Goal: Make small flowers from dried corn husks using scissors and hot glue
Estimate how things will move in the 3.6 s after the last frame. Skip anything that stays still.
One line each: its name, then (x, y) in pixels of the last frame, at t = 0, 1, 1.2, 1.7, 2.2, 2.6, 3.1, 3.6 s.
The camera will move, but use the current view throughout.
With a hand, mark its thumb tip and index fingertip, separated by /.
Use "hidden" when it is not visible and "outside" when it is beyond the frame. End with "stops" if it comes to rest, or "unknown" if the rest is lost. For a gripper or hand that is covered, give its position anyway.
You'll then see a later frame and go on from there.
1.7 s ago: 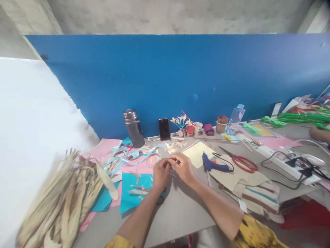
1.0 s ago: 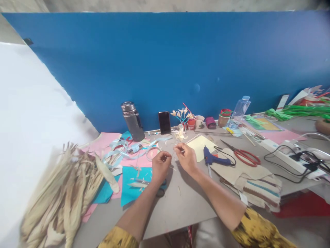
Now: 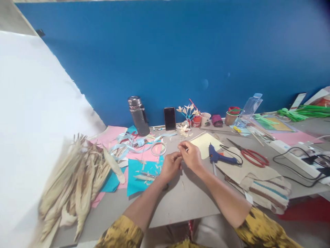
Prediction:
light blue ribbon: (135, 147) (138, 143) (144, 145) (146, 145) (153, 142) (155, 141) (151, 143) (150, 142)
left hand: (181, 158)/(184, 161) (138, 144)/(141, 144) (141, 145)/(142, 145) (144, 145)/(146, 149) (157, 148)/(158, 152) (156, 146)/(157, 145) (153, 146)/(153, 147) (154, 145)/(154, 147)
right hand: (180, 146)/(178, 147) (181, 147)/(179, 146) (181, 146)/(180, 146) (180, 149)/(177, 150) (179, 150)/(177, 151) (178, 152)/(175, 153) (178, 151)/(175, 153) (178, 147)/(175, 148)

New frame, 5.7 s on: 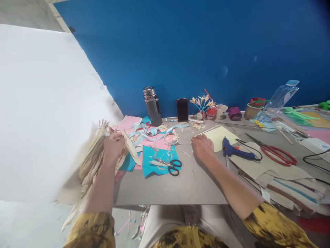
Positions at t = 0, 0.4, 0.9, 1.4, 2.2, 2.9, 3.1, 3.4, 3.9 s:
black-handled scissors: (169, 166) (169, 166) (169, 166) (169, 166) (169, 166) (173, 167) (173, 167) (174, 166) (183, 170)
long dried corn husk: (131, 148) (116, 136) (135, 154) (130, 156) stops
small corn husk piece: (157, 163) (157, 163) (157, 163) (157, 163) (168, 152) (166, 156) (161, 157) (152, 154) (158, 147)
left hand: (125, 139)/(122, 135) (112, 132)/(107, 130) (139, 139)/(140, 139) (149, 160)/(151, 165) (156, 154)/(160, 151) (171, 157)/(171, 160) (165, 155)/(166, 157) (154, 155)/(154, 160) (157, 149)/(155, 156)
right hand: (195, 144)/(193, 144) (189, 142)/(188, 142) (175, 153)/(176, 155) (176, 164)/(178, 166) (178, 149)/(179, 152) (175, 166)/(169, 162) (177, 165)/(174, 166) (180, 169)/(180, 167) (180, 176)/(182, 175)

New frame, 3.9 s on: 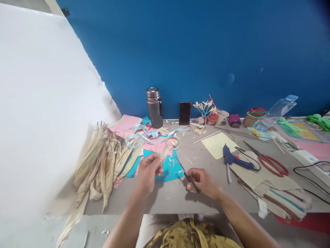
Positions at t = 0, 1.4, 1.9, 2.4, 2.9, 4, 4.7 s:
black-handled scissors: (188, 177) (192, 179) (190, 179) (197, 175) (200, 171) (195, 171) (200, 156)
small corn husk piece: (164, 154) (182, 159) (175, 161) hidden hidden (167, 153) (185, 161)
left hand: (164, 156)/(161, 164) (178, 162)/(177, 168) (175, 163)/(174, 169) (165, 151)/(165, 153) (165, 153)/(166, 154) (163, 157)/(167, 155) (184, 162)/(177, 159)
right hand: (185, 184)/(186, 181) (188, 191)/(193, 190) (186, 191)/(197, 190) (193, 184)/(196, 184) (194, 183)/(193, 175) (188, 181)/(188, 174) (188, 162)/(191, 157)

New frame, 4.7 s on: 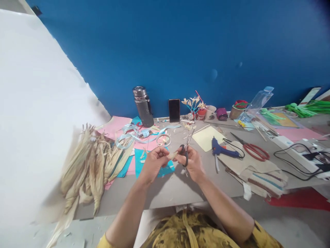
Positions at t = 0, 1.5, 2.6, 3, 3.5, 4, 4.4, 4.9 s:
black-handled scissors: (186, 149) (189, 162) (185, 177) (186, 178) (191, 157) (185, 173) (184, 176) (185, 178)
small corn husk piece: (172, 156) (176, 159) (170, 162) (170, 164) (178, 163) (172, 160) (173, 162) (174, 164)
left hand: (172, 157)/(166, 155) (175, 160)/(172, 163) (171, 164)/(170, 165) (170, 165)/(168, 167) (177, 162)/(174, 164) (171, 160)/(170, 163) (173, 161)/(171, 164) (174, 165)/(172, 166)
right hand: (175, 157)/(179, 152) (184, 169)/(184, 168) (182, 185)/(190, 194) (184, 186)/(189, 194) (180, 162)/(183, 159) (184, 180)/(184, 185) (180, 184)/(187, 190) (187, 186)/(190, 196)

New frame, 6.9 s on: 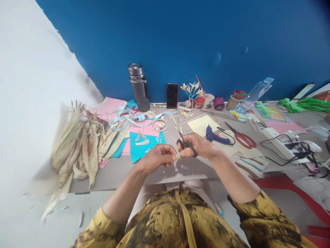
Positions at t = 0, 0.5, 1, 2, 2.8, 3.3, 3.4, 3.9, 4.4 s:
black-handled scissors: (183, 142) (176, 155) (175, 156) (179, 157) (178, 158) (179, 158) (179, 158) (182, 158) (185, 153)
small corn husk piece: (176, 158) (166, 134) (168, 136) (172, 138) (171, 139) (173, 139) (173, 139) (177, 143) (173, 140)
left hand: (178, 158)/(175, 158) (169, 137)/(164, 141) (170, 139)/(166, 142) (173, 143)/(169, 144) (173, 143)/(170, 145) (175, 144)/(171, 146) (176, 144)/(172, 146) (179, 145)/(174, 148) (174, 142)/(169, 143)
right hand: (181, 154)/(179, 151) (175, 162)/(173, 166) (169, 163)/(175, 168) (178, 163)/(177, 172) (175, 164)/(179, 174) (176, 165)/(181, 175) (177, 165)/(181, 175) (177, 165)/(183, 175) (177, 156)/(185, 163)

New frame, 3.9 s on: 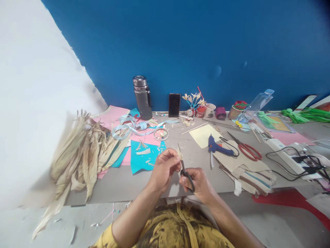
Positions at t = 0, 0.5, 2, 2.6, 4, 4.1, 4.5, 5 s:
black-handled scissors: (184, 171) (187, 164) (186, 163) (181, 169) (185, 167) (184, 167) (184, 167) (187, 164)
left hand: (181, 157)/(176, 159) (176, 154)/(171, 154) (175, 159)/(171, 159) (177, 156)/(172, 159) (178, 154)/(174, 157) (179, 154)/(175, 157) stops
right hand: (179, 179)/(186, 189) (179, 168)/(188, 176) (184, 169)/(181, 171) (175, 176)/(180, 185) (181, 173)/(185, 183) (180, 173)/(184, 185) (179, 173)/(183, 184) (178, 169)/(188, 177)

